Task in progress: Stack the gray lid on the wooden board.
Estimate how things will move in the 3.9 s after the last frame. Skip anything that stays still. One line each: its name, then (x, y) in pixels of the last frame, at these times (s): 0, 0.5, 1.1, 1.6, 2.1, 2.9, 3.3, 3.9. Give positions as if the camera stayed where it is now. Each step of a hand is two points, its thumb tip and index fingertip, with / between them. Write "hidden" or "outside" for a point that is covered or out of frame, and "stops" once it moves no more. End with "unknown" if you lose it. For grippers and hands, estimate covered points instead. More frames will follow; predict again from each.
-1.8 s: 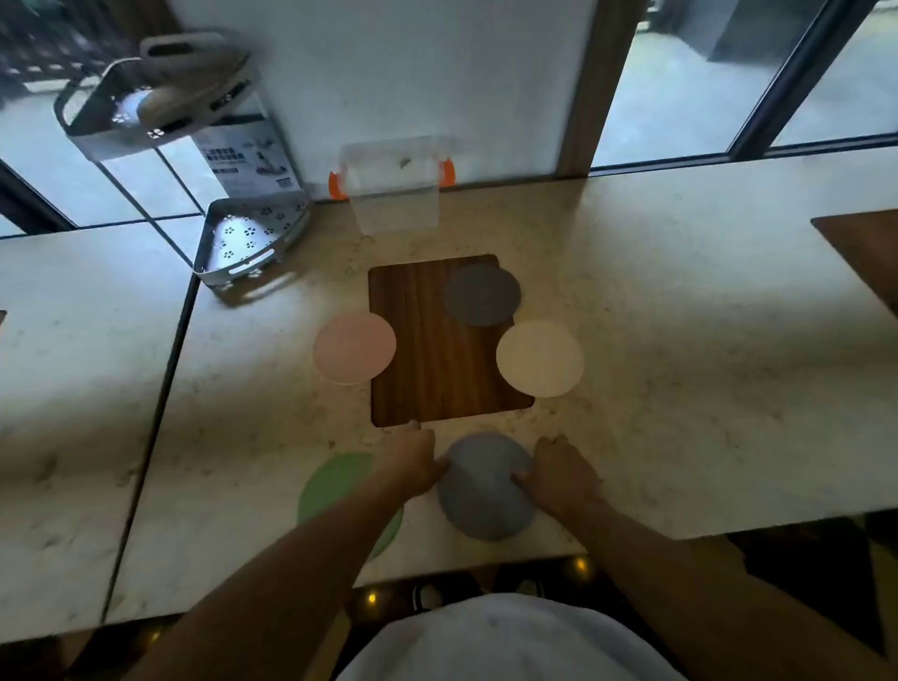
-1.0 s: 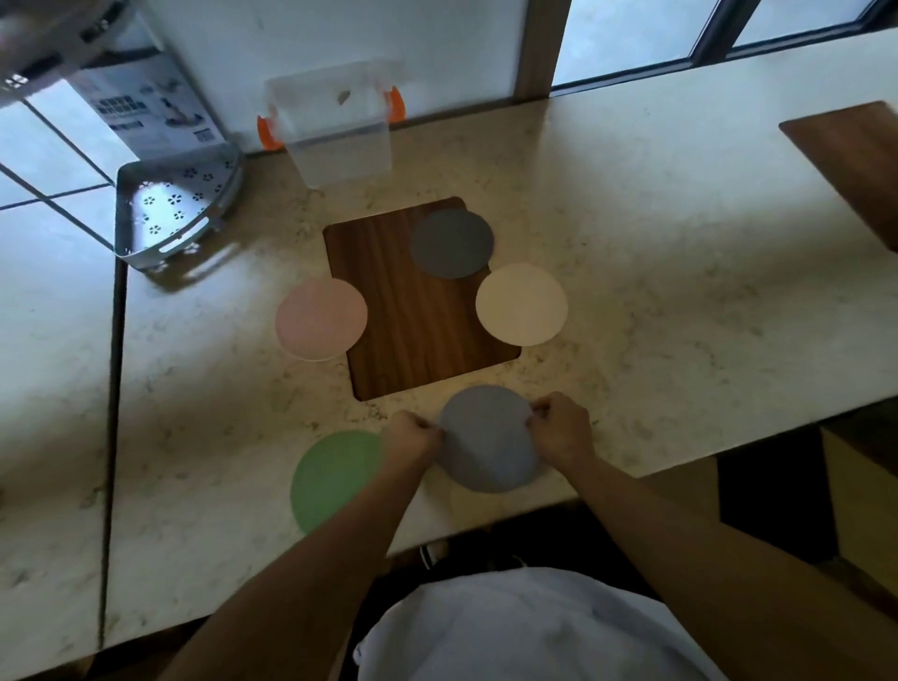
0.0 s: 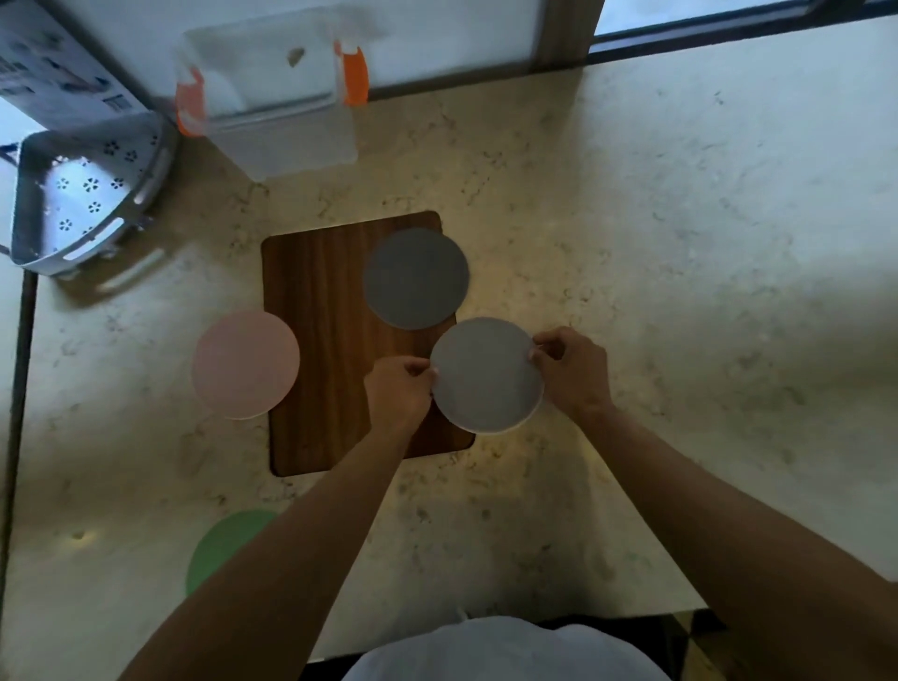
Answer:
blue-gray round lid: (485, 374) (486, 375) (485, 376) (455, 334) (415, 275) stops
left hand: (433, 366)/(433, 365) (437, 369)/(435, 365) (434, 368)/(433, 365) (403, 335)/(397, 329) (367, 273)/(360, 269) (368, 269)/(361, 266) (367, 272)/(360, 272) (360, 279)/(364, 278)
right hand: (535, 349)/(535, 343) (537, 354)/(536, 349) (535, 353)/(535, 355) (500, 302)/(506, 305) (456, 243)/(463, 244) (457, 245)/(465, 244) (460, 247)/(462, 249) (461, 254)/(465, 270)

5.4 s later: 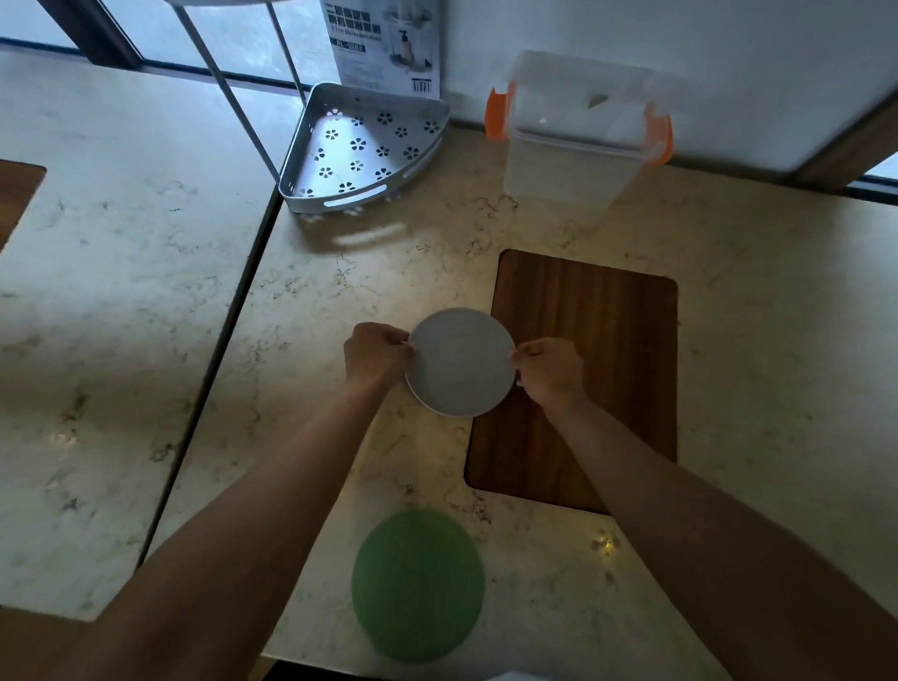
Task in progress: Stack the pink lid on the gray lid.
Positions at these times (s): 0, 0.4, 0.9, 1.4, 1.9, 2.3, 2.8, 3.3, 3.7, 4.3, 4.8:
blue-gray round lid: (460, 361) (460, 360) (459, 361) (442, 413) (420, 563) (413, 587) (416, 589) (418, 592) (421, 594) (424, 589) (430, 585)
left hand: (409, 351)/(409, 339) (407, 350)/(409, 363) (402, 352)/(409, 354) (384, 406)/(385, 398) (359, 575)/(356, 572) (355, 593)/(354, 585) (354, 595)/(359, 582) (355, 596)/(360, 594) (353, 606)/(361, 619) (358, 597)/(358, 609) (380, 586)/(373, 598)
right hand: (512, 348)/(512, 352) (513, 352)/(514, 361) (518, 360)/(515, 375) (496, 393)/(494, 400) (476, 530)/(475, 523) (469, 556)/(471, 556) (473, 558)/(473, 557) (480, 565)/(492, 577) (482, 568)/(490, 587) (480, 571)/(491, 585) (479, 561)/(486, 555)

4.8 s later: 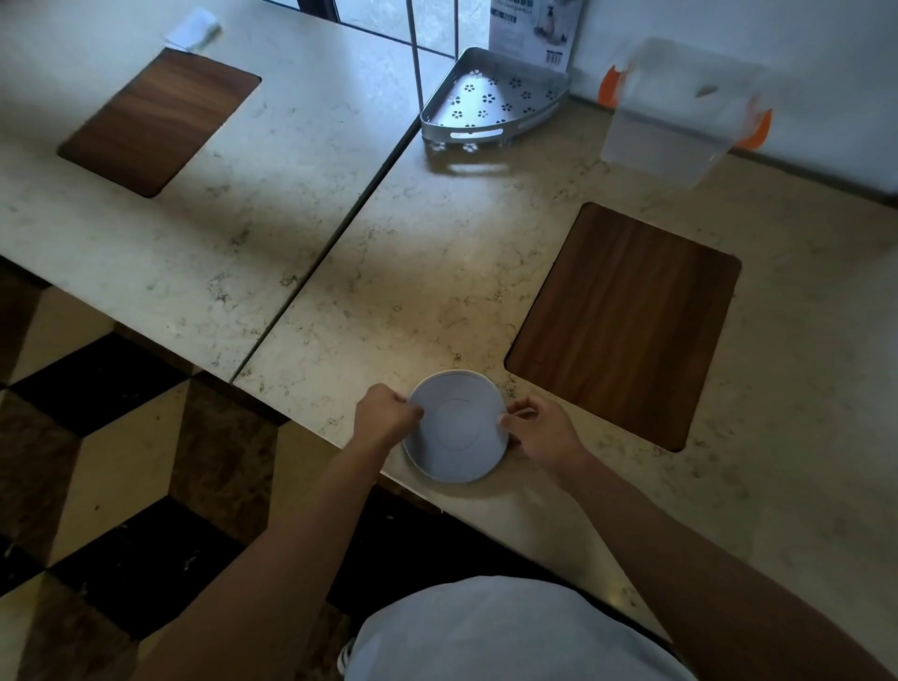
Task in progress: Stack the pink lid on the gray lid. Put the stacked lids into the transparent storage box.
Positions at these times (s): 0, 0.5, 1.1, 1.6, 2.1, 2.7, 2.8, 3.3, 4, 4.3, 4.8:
blue-gray round lid: (456, 425) (479, 424) (569, 349) (645, 218) (711, 67) (696, 67) (692, 76) (689, 83) (689, 83) (699, 68) (699, 68)
left hand: (417, 415)/(410, 423) (447, 388)/(443, 399) (541, 312)/(538, 316) (609, 197)/(605, 192) (667, 47)/(663, 47) (655, 59)/(652, 54) (653, 65)/(650, 61) (654, 64)/(652, 60) (655, 56)/(651, 51) (648, 39)/(644, 34) (592, 2)/outside
right hand: (500, 416)/(506, 416) (527, 415)/(525, 408) (621, 345)/(618, 346) (694, 214)/(694, 219) (765, 63)/(769, 60) (740, 81)/(744, 74) (735, 89)/(742, 82) (734, 87)/(741, 83) (740, 82)/(746, 76) (719, 68)/(728, 54) outside

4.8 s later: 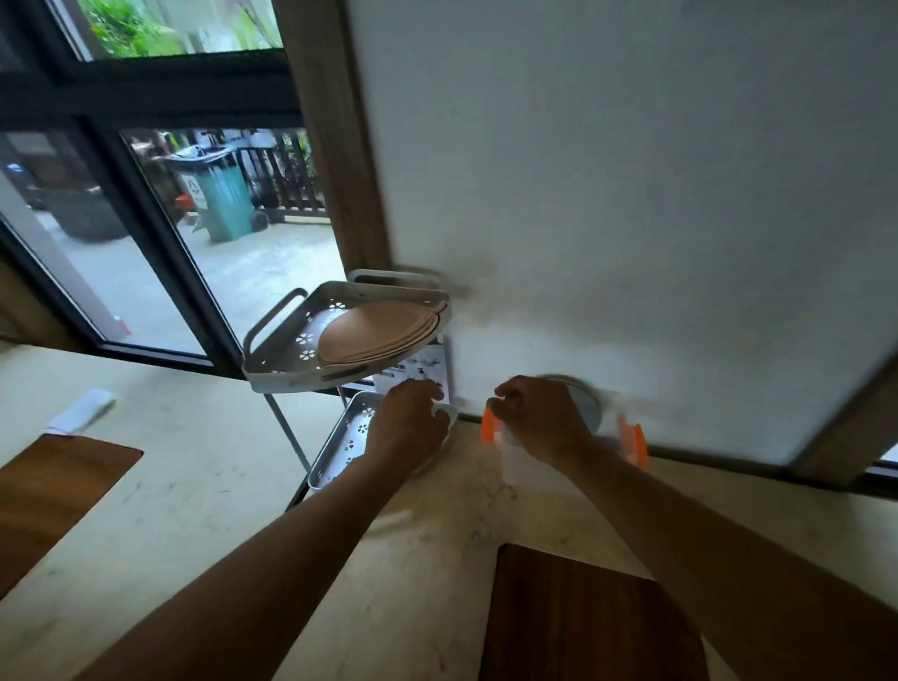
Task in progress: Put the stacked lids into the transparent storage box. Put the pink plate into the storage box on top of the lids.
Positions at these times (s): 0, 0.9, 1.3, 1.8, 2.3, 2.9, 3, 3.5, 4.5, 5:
stack of pink embossed plates with hanging loops: (376, 330) (379, 326) (386, 318) (446, 351) (535, 510) (578, 610) (583, 602) (583, 540) (567, 379) (556, 413)
left hand: (440, 409)/(442, 394) (369, 348)/(377, 334) (374, 343)/(383, 331) (403, 364)/(405, 368) (481, 487)/(509, 481) (550, 588)/(555, 584) (551, 576)/(552, 573) (534, 493)/(539, 492) (528, 361)/(530, 356) (522, 389)/(519, 387)
right hand: (490, 397)/(495, 395) (397, 321)/(418, 340) (402, 306)/(408, 318) (443, 317)/(447, 327) (584, 469)/(566, 458) (614, 582)/(611, 544) (621, 559)/(617, 537) (627, 501)/(621, 480) (606, 361)/(599, 350) (592, 404)/(594, 391)

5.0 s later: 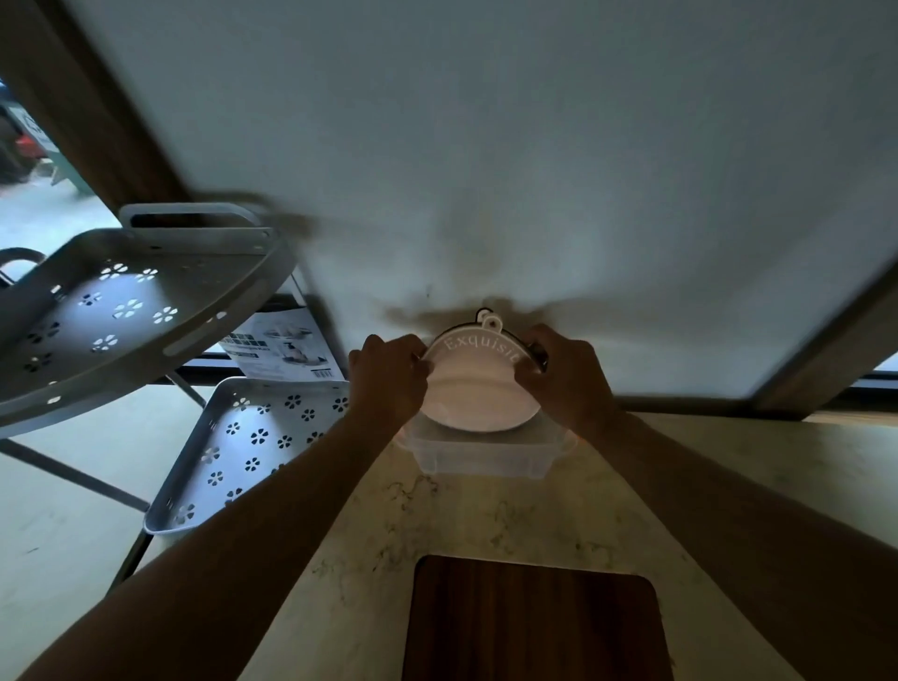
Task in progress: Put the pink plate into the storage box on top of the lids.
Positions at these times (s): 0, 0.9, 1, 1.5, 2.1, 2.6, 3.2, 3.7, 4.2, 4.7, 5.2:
left hand: (428, 356)/(424, 352) (444, 352)/(431, 350) (445, 352)/(434, 347) (470, 349)/(475, 334) (475, 334)/(476, 327) (472, 340)/(477, 333) (464, 378)/(460, 336) (447, 368)/(445, 344) stops
right hand: (519, 365)/(521, 347) (518, 361)/(519, 338) (511, 361)/(516, 339) (494, 334)/(493, 328) (492, 323)/(491, 322) (491, 329)/(488, 324) (518, 368)/(521, 337) (516, 373)/(519, 346) (514, 369)/(518, 345) (511, 368)/(516, 347) (515, 361)/(516, 340)

